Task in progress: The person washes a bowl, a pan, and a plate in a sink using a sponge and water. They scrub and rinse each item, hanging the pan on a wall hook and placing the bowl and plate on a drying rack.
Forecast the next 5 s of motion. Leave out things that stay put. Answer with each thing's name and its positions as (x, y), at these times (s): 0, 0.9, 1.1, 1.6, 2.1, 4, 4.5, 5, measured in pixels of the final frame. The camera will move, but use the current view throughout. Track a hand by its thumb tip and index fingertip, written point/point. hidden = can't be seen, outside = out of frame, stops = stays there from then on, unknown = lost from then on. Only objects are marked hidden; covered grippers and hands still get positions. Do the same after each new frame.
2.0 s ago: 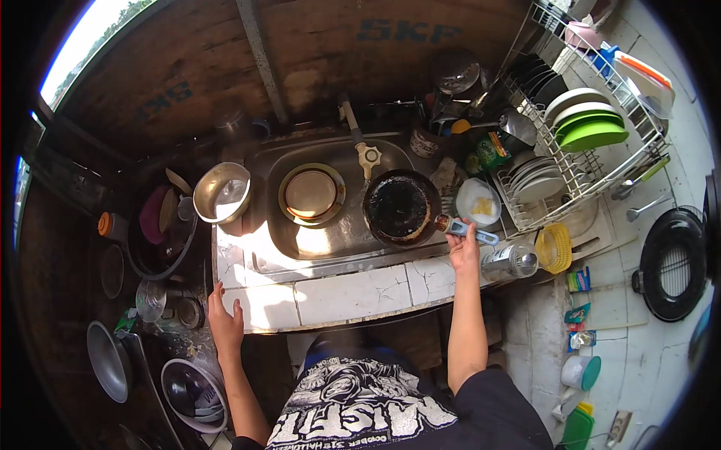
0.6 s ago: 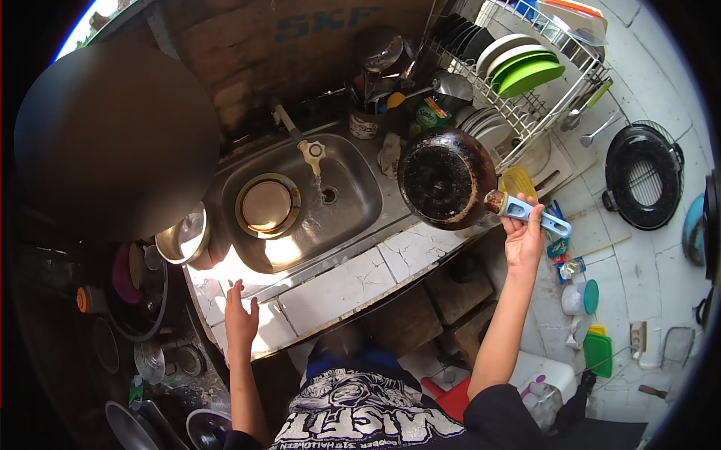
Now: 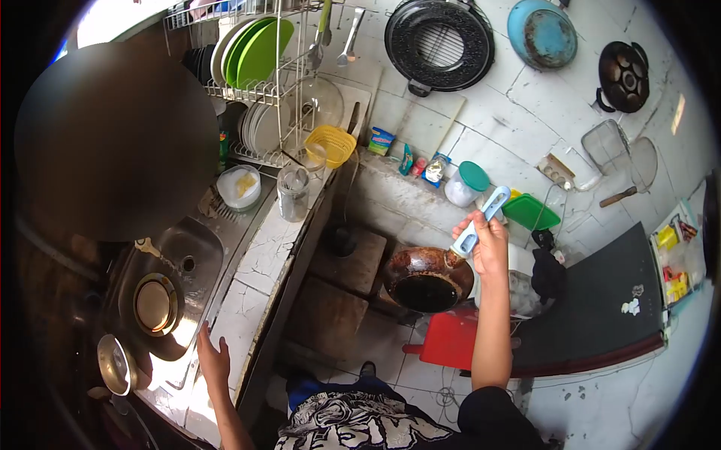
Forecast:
dark frying pan with light blue handle: (428, 279) (522, 109) (490, 106) (459, 87) (430, 68) hidden hidden outside
left hand: (220, 341)/(206, 323) (295, 316)/(281, 297) (348, 162)/(351, 138) outside outside unknown
right hand: (479, 211)/(469, 217) (554, 31)/(545, 26) (509, 19)/(499, 13) (458, 16)/(443, 13) (431, 19)/(422, 22) unknown

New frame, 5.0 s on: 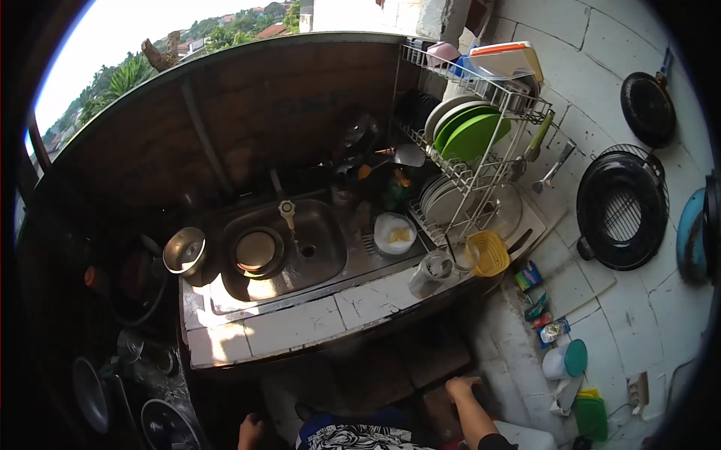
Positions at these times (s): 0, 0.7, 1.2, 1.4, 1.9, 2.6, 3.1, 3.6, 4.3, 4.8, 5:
cream bowl with brown rim: (256, 250) (256, 250) (256, 250) (256, 250) (256, 252) (291, 246) (303, 236) (295, 230) (231, 231) (223, 261) (222, 262)
yellow dish sponge: (399, 235) (399, 235) (399, 235) (399, 235) (399, 235) (399, 235) (399, 235) (399, 235) (398, 234) (406, 231) (410, 223)
left hand: (261, 422)/(252, 415) (208, 389)/(203, 376) (207, 314)/(203, 300) (220, 284)/(218, 275) (239, 260)/(234, 256) (276, 249)/(273, 241) (286, 245)/(291, 236) (278, 238)/(277, 227) (227, 249)/(216, 223) (211, 271)/(193, 257) (208, 272)/(191, 258)
right hand: (430, 389)/(436, 381) (333, 363)/(335, 363) (314, 294)/(314, 294) (292, 273)/(291, 275) (271, 259)/(273, 260) (307, 265)/(308, 264) (321, 246)/(323, 247) (310, 245)/(311, 245) (387, 240)/(405, 225) (401, 232)/(407, 225) (407, 226)/(405, 220)

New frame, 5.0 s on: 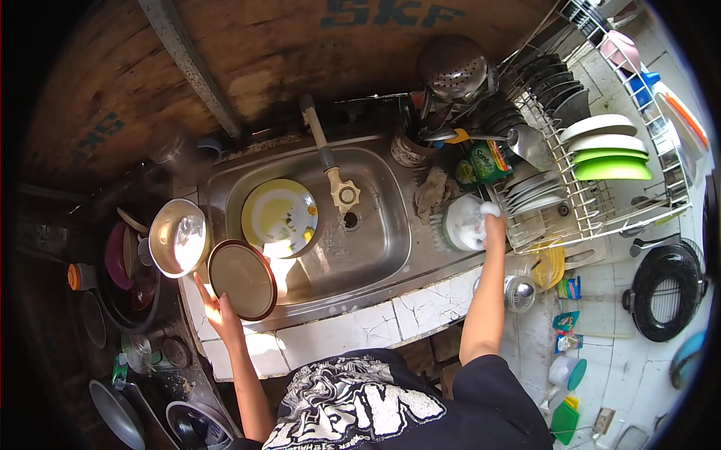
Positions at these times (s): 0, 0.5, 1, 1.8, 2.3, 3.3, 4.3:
cream bowl with brown rim: (242, 280) (249, 274) (268, 271) (264, 258) (259, 271) (262, 264) (252, 252)
yellow dish sponge: (489, 213) (491, 215) (416, 246) (262, 296) (260, 261) (261, 264) (254, 293)
left hand: (223, 296)/(193, 275) (224, 291)/(222, 275) (238, 284)/(246, 273) (230, 271)/(237, 259) (225, 287)/(231, 277) (224, 278)/(237, 267) (203, 268)/(223, 256)
right hand: (485, 216)/(483, 206) (486, 211)/(485, 207) (424, 226)/(403, 218) (265, 297)/(254, 272) (267, 265)/(253, 242) (266, 263)/(269, 247) (267, 287)/(258, 279)

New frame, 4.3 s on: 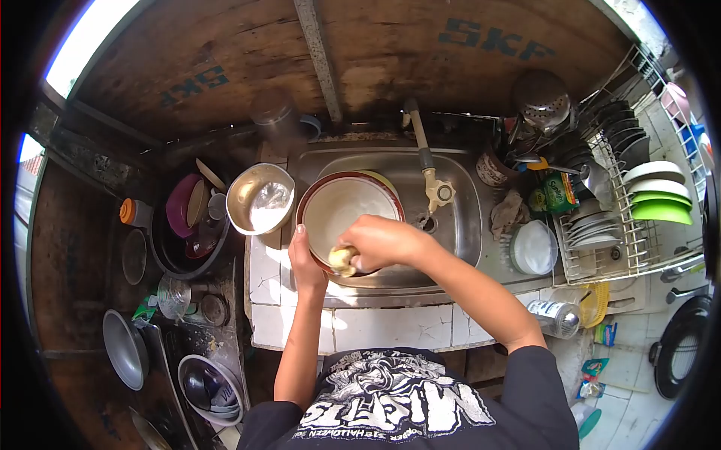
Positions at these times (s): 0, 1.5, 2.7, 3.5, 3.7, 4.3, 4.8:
cream bowl with brown rim: (350, 222) (363, 227) (321, 208) (380, 217) (380, 214) (374, 226) (372, 215)
yellow dish sponge: (342, 260) (345, 176) (390, 237) (421, 185) (425, 177) (349, 220) (389, 224)
left hand: (297, 225)/(317, 220) (319, 221)/(333, 220) (272, 222)/(288, 209) (393, 273)/(398, 243) (381, 262)/(383, 244) (351, 228)/(363, 216) (315, 210)/(336, 199)
right hand: (358, 256)/(350, 247) (357, 189)/(356, 173) (387, 239)/(376, 230) (409, 186)/(400, 185) (420, 173)/(400, 180) (358, 232)/(348, 200) (381, 255)/(365, 240)

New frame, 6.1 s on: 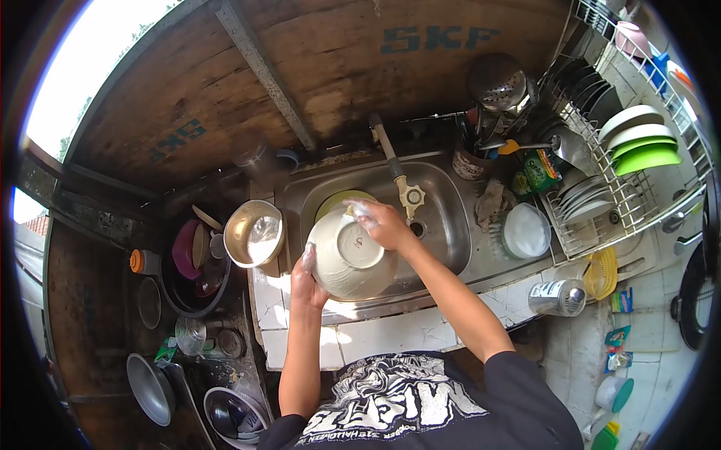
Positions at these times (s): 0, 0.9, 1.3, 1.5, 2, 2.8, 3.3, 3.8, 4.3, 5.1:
cream bowl with brown rim: (354, 251) (337, 244) (332, 248) (334, 250) (327, 246) (331, 235) (327, 238) (335, 259) (387, 242) (422, 227)
yellow dish sponge: (357, 210) (335, 223) (325, 246) (303, 241) (333, 237) (329, 219) (329, 227) (463, 250) (532, 234) (532, 234)
left hand: (308, 246)/(324, 238) (290, 241)/(304, 228) (293, 241)/(306, 231) (289, 249)/(302, 235) (282, 247)/(290, 232) (285, 239)/(300, 224) (282, 237)/(295, 226) (293, 256)/(305, 247) (354, 234)/(366, 230) (414, 225)/(406, 213)
right hand: (357, 221)/(346, 202) (339, 264)/(308, 244) (320, 259)/(301, 225) (299, 262)/(276, 222) (345, 256)/(326, 217) (337, 226)/(325, 192) (336, 228)/(320, 193) (469, 252)/(470, 232) (465, 229)/(467, 219) (447, 208)/(446, 210)

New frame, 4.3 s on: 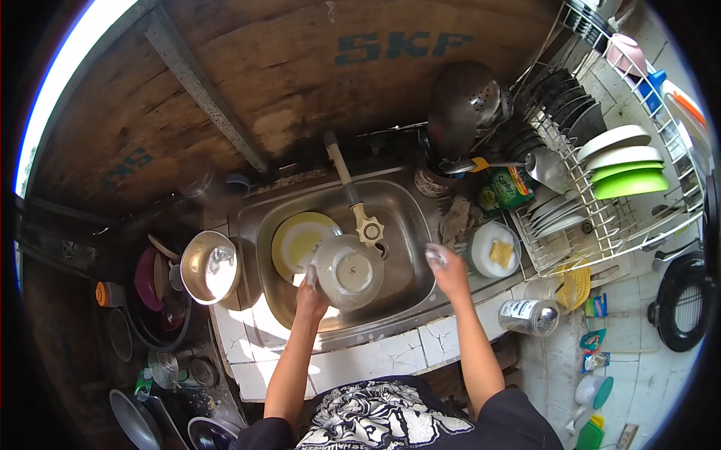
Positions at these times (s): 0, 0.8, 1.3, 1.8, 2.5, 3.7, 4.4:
cream bowl with brown rim: (347, 271) (383, 250) (382, 243) (364, 241) (347, 251) (362, 250) (395, 255)
left hand: (311, 266)/(324, 259) (375, 249)/(366, 236) (354, 239)/(361, 234) (333, 240)/(349, 233) (319, 247)/(331, 240) (331, 248)/(344, 242) (364, 242)/(376, 251)
right hand: (429, 257)/(431, 245) (410, 228)/(409, 229) (361, 242)/(361, 226) (352, 247)/(354, 226) (350, 262)/(343, 242) (383, 248)/(385, 231) (410, 239)/(404, 244)

